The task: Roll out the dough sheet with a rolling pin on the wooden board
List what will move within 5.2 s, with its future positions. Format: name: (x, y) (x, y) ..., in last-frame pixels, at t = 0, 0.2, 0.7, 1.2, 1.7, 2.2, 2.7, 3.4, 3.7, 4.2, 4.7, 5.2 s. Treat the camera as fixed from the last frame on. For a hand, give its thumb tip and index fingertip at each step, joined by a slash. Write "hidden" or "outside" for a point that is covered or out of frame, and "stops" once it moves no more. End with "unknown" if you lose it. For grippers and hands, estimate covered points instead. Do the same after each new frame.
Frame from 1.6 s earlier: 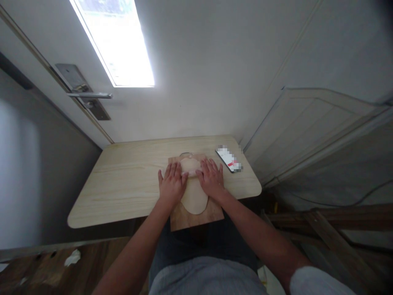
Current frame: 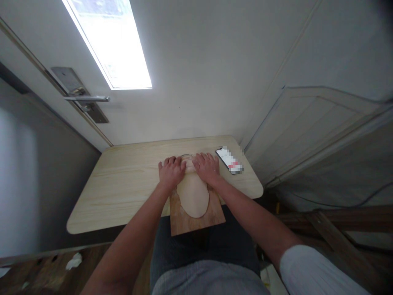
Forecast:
pale wooden rolling pin: (190, 169) (189, 168) (188, 166) (188, 163) (188, 161) (189, 161) (189, 162) (189, 164) (190, 166) (190, 168) (191, 170) (193, 178)
left hand: (185, 162)/(182, 160) (184, 161)/(181, 160) (183, 157)/(178, 156) (182, 151)/(178, 154) (180, 146)/(177, 152) (180, 147)/(177, 152) (181, 150)/(178, 155) (182, 155)/(180, 156) (183, 158)/(180, 157) (184, 163)/(182, 157) (186, 169)/(183, 160) (187, 178)/(184, 168)
right hand: (194, 160)/(197, 155) (193, 159)/(196, 155) (193, 156)/(196, 152) (191, 152)/(196, 150) (190, 146)/(196, 147) (191, 148)/(196, 147) (192, 150)/(197, 148) (194, 154)/(197, 153) (194, 156)/(198, 154) (194, 161)/(200, 153) (195, 167)/(202, 158) (197, 177)/(204, 164)

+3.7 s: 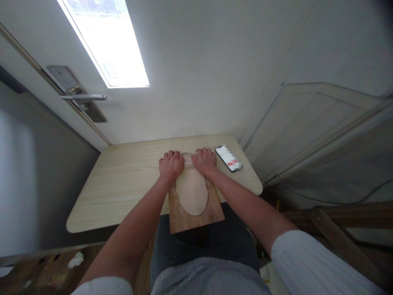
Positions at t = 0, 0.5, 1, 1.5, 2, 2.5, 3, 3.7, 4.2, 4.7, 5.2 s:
pale wooden rolling pin: (189, 164) (189, 166) (190, 169) (192, 176) (193, 181) (192, 179) (191, 177) (192, 179) (192, 182) (193, 185) (194, 186)
left hand: (181, 156)/(179, 156) (183, 161)/(181, 156) (184, 167)/(182, 159) (185, 176)/(182, 166) (186, 190)/(184, 177) (183, 165)/(180, 157) (186, 158)/(184, 156) (188, 164)/(185, 158) (189, 168)/(186, 159) (190, 172)/(187, 162) (190, 175)/(188, 165)
right hand: (193, 155)/(197, 152) (193, 159)/(198, 152) (194, 166)/(200, 156) (196, 176)/(203, 162) (195, 192)/(206, 174) (197, 165)/(202, 157) (192, 159)/(199, 154) (195, 164)/(200, 156) (197, 170)/(200, 160) (198, 174)/(200, 163) (198, 178)/(201, 167)

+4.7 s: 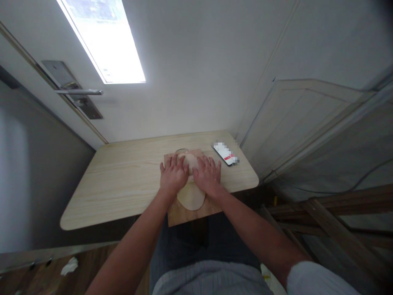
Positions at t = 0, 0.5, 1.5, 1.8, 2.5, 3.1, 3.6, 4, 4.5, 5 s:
pale wooden rolling pin: (190, 179) (191, 180) (196, 188) (197, 194) (198, 199) (196, 192) (194, 186) (192, 181) (190, 176) (191, 178)
left hand: (187, 166)/(184, 157) (188, 169)/(185, 160) (192, 189)/(191, 180) (193, 199)/(192, 189) (193, 211)/(193, 194) (192, 194)/(191, 180) (190, 182)/(189, 172) (189, 173)/(188, 164) (186, 165)/(185, 157) (187, 167)/(185, 160)
right hand: (195, 168)/(197, 158) (196, 172)/(198, 161) (198, 194)/(203, 179) (200, 205)/(204, 187) (204, 217)/(208, 197) (200, 199)/(204, 182) (197, 184)/(200, 171) (195, 174)/(198, 164) (193, 166)/(196, 156) (194, 169)/(197, 159)

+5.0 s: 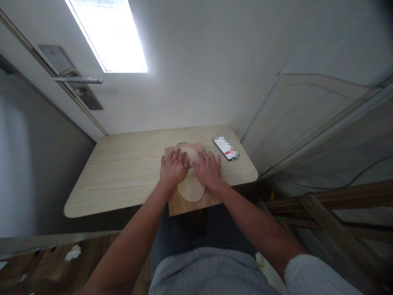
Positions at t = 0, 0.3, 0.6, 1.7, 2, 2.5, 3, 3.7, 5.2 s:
pale wooden rolling pin: (191, 171) (193, 177) (196, 183) (189, 170) (189, 168) (188, 165) (188, 164) (189, 168) (188, 164)
left hand: (188, 160)/(186, 153) (190, 172)/(188, 163) (192, 183)/(191, 173) (186, 157)/(184, 150) (186, 154)/(184, 149) (184, 148)/(182, 146) (183, 145)/(181, 145) (185, 157)/(184, 155) (185, 161)/(183, 152)
right hand: (195, 162)/(198, 152) (197, 173)/(201, 162) (200, 184)/(204, 170) (193, 159)/(196, 151) (192, 156)/(195, 147) (190, 151)/(194, 143) (190, 150)/(194, 143) (193, 161)/(196, 152) (191, 161)/(197, 152)

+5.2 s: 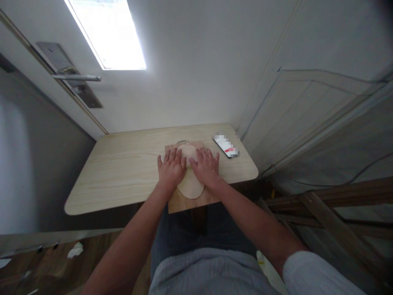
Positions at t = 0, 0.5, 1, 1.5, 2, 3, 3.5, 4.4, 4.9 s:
pale wooden rolling pin: (188, 162) (187, 158) (187, 157) (187, 155) (187, 152) (187, 155) (188, 159) (188, 160) (186, 153)
left hand: (185, 159)/(182, 150) (184, 152)/(181, 145) (182, 148)/(182, 142) (182, 144)/(181, 139) (181, 137)/(179, 135) (182, 145)/(180, 143) (183, 155)/(181, 150) (183, 158)/(179, 149) (182, 149)/(180, 143)
right hand: (191, 159)/(196, 150) (190, 151)/(195, 144) (189, 147)/(194, 141) (187, 143)/(192, 137) (188, 138)/(193, 134) (190, 145)/(194, 140) (191, 155)/(195, 148) (189, 159)/(194, 148) (188, 150)/(192, 143)

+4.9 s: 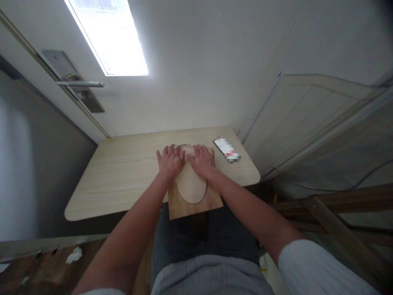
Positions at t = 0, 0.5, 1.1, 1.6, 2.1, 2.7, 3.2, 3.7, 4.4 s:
pale wooden rolling pin: (187, 157) (186, 154) (186, 151) (186, 149) (186, 152) (187, 155) (188, 159) (189, 169) (192, 169)
left hand: (183, 153)/(181, 147) (183, 145)/(181, 142) (181, 140)/(180, 141) (179, 138)/(178, 141) (181, 141)/(180, 141) (183, 147)/(182, 144) (184, 155)/(183, 148) (185, 172)/(183, 161) (183, 175)/(182, 167)
right hand: (189, 154)/(193, 147) (187, 146)/(191, 140) (184, 140)/(188, 135) (183, 137)/(188, 134) (186, 141)/(191, 137) (187, 147)/(193, 143) (190, 156)/(195, 148) (192, 174)/(197, 161) (202, 162)/(202, 163)

